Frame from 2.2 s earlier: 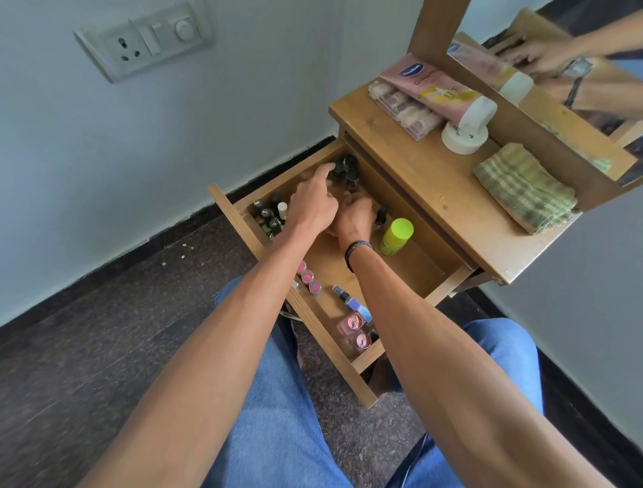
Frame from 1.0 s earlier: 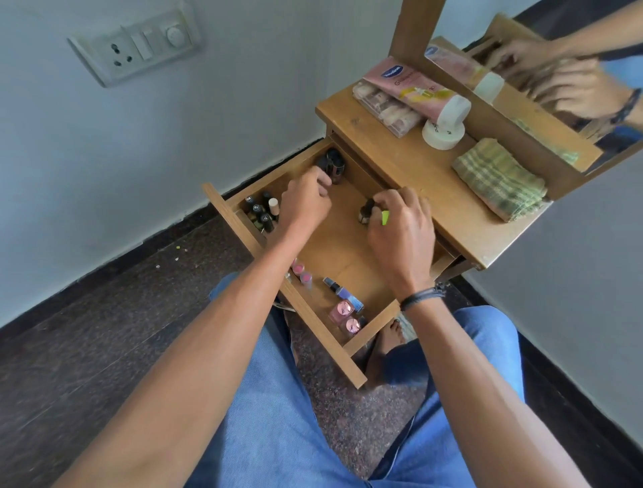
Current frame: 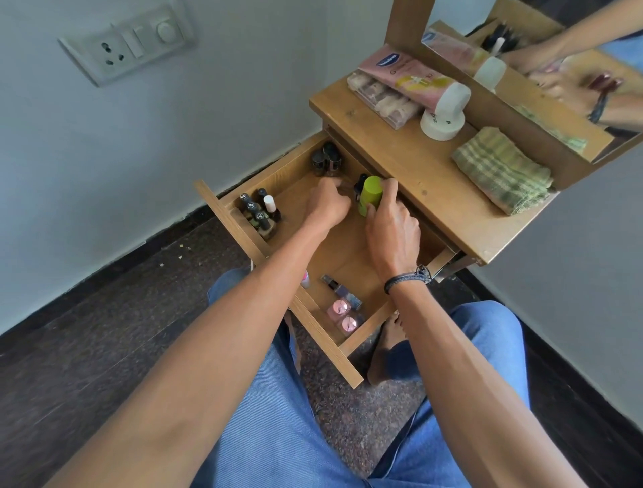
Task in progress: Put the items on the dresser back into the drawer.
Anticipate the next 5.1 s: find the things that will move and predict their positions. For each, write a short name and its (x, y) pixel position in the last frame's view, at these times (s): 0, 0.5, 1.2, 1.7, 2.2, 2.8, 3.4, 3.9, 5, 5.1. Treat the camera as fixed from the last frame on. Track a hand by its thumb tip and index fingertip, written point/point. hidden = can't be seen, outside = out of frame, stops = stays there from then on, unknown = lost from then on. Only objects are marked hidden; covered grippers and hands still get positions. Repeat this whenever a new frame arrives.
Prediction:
pink Vaseline lotion tube: (415, 79) (415, 79) (415, 79) (415, 79) (415, 79) (415, 79) (415, 79) (412, 76) (373, 139) (352, 176)
small blue spray bottle: (343, 292) (343, 292) (342, 288) (353, 270) (356, 299) (358, 305) stops
left hand: (346, 202)/(344, 186) (320, 217)/(334, 213) (316, 252)/(335, 249) (315, 239)/(333, 240) (315, 235)/(332, 238) (315, 233)/(334, 237) (314, 231)/(331, 230) (318, 224)/(331, 223) (268, 211)/(269, 176) (251, 217)/(247, 180)
right hand: (375, 203)/(386, 191) (373, 244)/(376, 235) (344, 288)/(343, 281) (348, 281)/(357, 270) (363, 308)/(355, 295) (376, 297)/(354, 301) (404, 224)/(382, 219) (449, 121)/(460, 79) (387, 191)/(423, 156) (369, 223)/(402, 190)

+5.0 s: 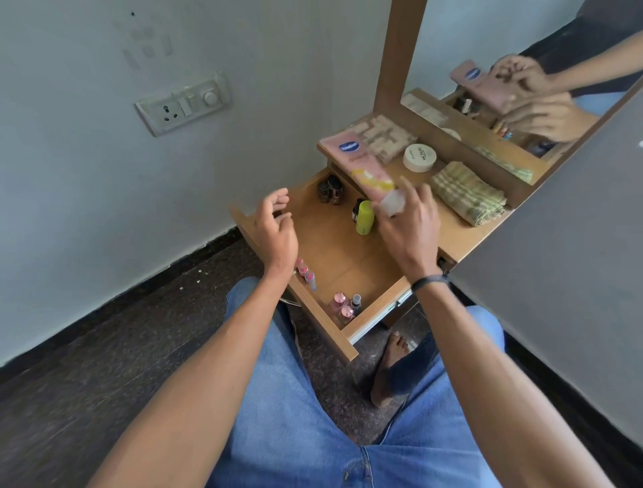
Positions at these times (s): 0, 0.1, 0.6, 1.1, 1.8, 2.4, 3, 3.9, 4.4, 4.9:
pink Vaseline lotion tube: (365, 169) (349, 197) (337, 251) (333, 257) (329, 261) (330, 262) (330, 266) (337, 270) stops
round white cream jar: (419, 157) (419, 157) (419, 157) (419, 157) (419, 157) (419, 157) (419, 157) (403, 148) (331, 214) (331, 217)
left hand: (284, 223)/(286, 196) (271, 227)/(269, 198) (287, 234)/(301, 219) (308, 244)/(321, 240) (312, 242)/(315, 250) (309, 240)/(313, 248) (312, 245)/(315, 240) (305, 243)/(312, 238) (308, 244)/(308, 236) (310, 243)/(310, 235)
right hand: (375, 206)/(402, 181) (363, 230)/(388, 206) (350, 274)/(365, 253) (341, 282)/(354, 258) (340, 275)/(344, 264) (340, 277)/(343, 266) (388, 198)/(381, 203) (393, 163)/(409, 151) (322, 221)/(337, 217) (335, 222)/(340, 226)

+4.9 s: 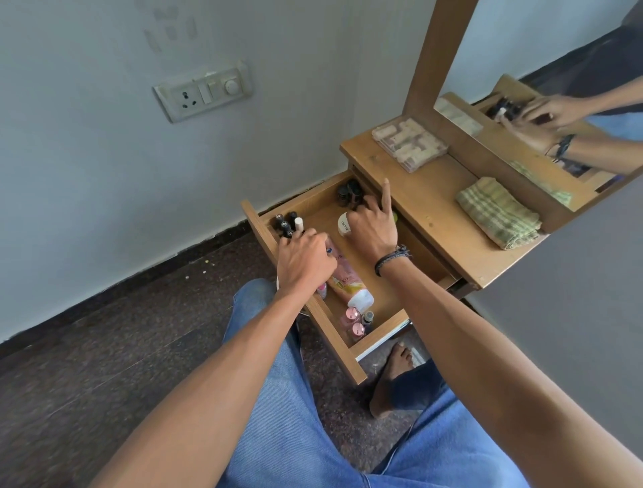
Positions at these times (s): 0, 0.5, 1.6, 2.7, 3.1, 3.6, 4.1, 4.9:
clear flat cosmetics case: (409, 143) (409, 143) (422, 155) (391, 278) (390, 278) (391, 278) (393, 278) (403, 289)
left hand: (324, 251)/(324, 242) (330, 252)/(328, 243) (333, 251)/(327, 236) (349, 273)/(358, 258) (354, 288)/(363, 261) (356, 292)/(364, 263) (357, 293)/(364, 266) (294, 259)/(300, 241)
right hand: (352, 230)/(357, 235) (410, 157)/(429, 151) (409, 182)/(441, 163) (377, 302)/(411, 275) (381, 299)/(409, 266) (402, 290)/(410, 280) (405, 293)/(408, 283) (404, 308)/(417, 298)

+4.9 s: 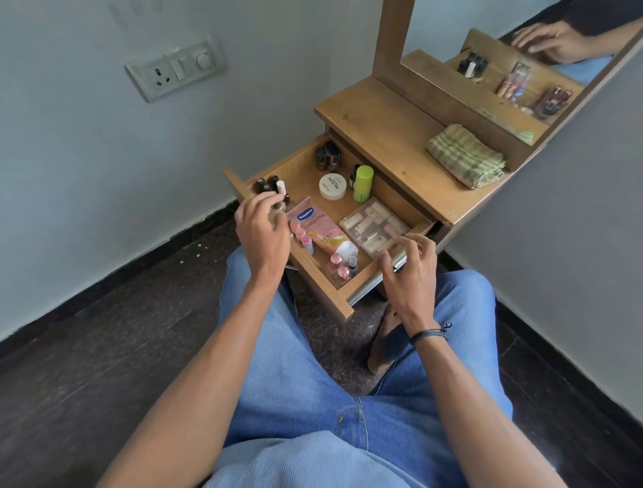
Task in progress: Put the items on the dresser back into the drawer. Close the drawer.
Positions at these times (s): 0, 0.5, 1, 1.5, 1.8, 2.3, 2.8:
wooden drawer: (332, 217) (332, 215) (339, 211) (354, 203) (354, 194) (363, 182) (364, 178)
left hand: (277, 214)/(282, 197) (272, 235)/(262, 219) (281, 239)/(274, 219) (323, 225)/(313, 204) (340, 214)/(330, 192) (371, 203)/(369, 173) (372, 198)/(371, 174)
right hand: (384, 252)/(396, 243) (324, 292)/(337, 278) (339, 281)/(357, 275) (374, 253)/(393, 244) (386, 239)/(410, 210) (434, 216)/(433, 173) (440, 205)/(428, 168)

